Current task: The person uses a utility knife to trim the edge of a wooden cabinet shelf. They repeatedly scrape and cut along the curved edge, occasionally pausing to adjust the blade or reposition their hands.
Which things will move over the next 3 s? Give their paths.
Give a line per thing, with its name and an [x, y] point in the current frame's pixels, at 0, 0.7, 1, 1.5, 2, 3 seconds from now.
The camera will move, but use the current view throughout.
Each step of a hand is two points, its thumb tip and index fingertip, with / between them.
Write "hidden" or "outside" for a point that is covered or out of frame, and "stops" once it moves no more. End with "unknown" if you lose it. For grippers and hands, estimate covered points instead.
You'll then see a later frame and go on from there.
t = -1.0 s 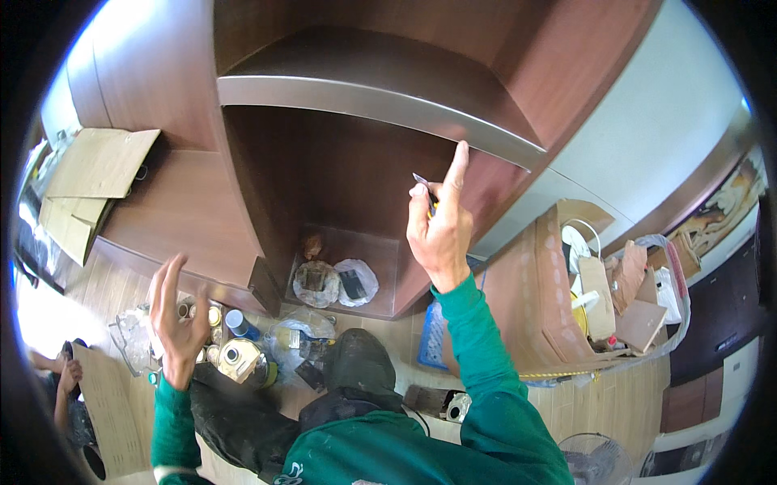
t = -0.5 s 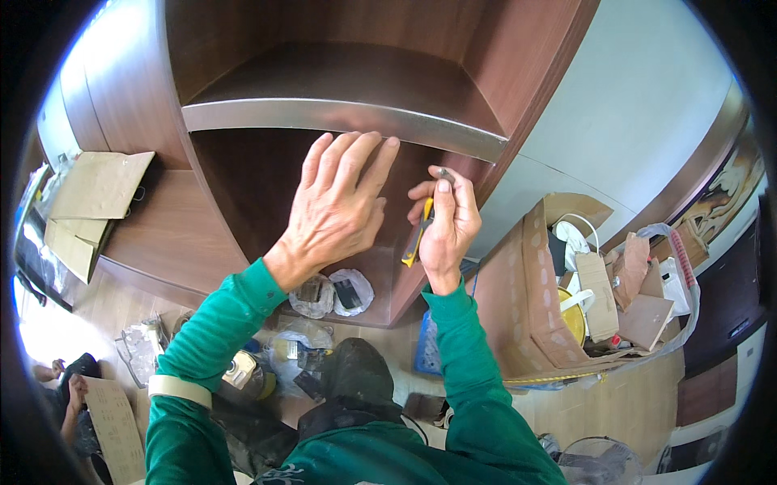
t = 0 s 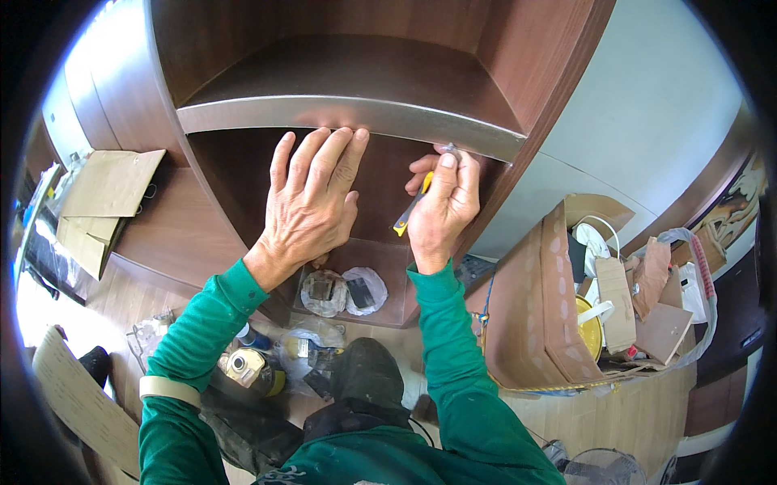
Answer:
yellow and black utility knife: [421, 193] [394, 185] [386, 184] [385, 181] [341, 297] [248, 402]
left hand: [348, 198]/[365, 132] [343, 200]/[361, 132] [328, 197]/[340, 130] [323, 197]/[334, 130] [263, 305]/[249, 278] [202, 353]/[200, 359]
right hand: [446, 155]/[433, 145] [413, 150]/[405, 140] [406, 150]/[398, 138] [397, 145]/[387, 138] [350, 243]/[336, 250] [233, 366]/[231, 366]

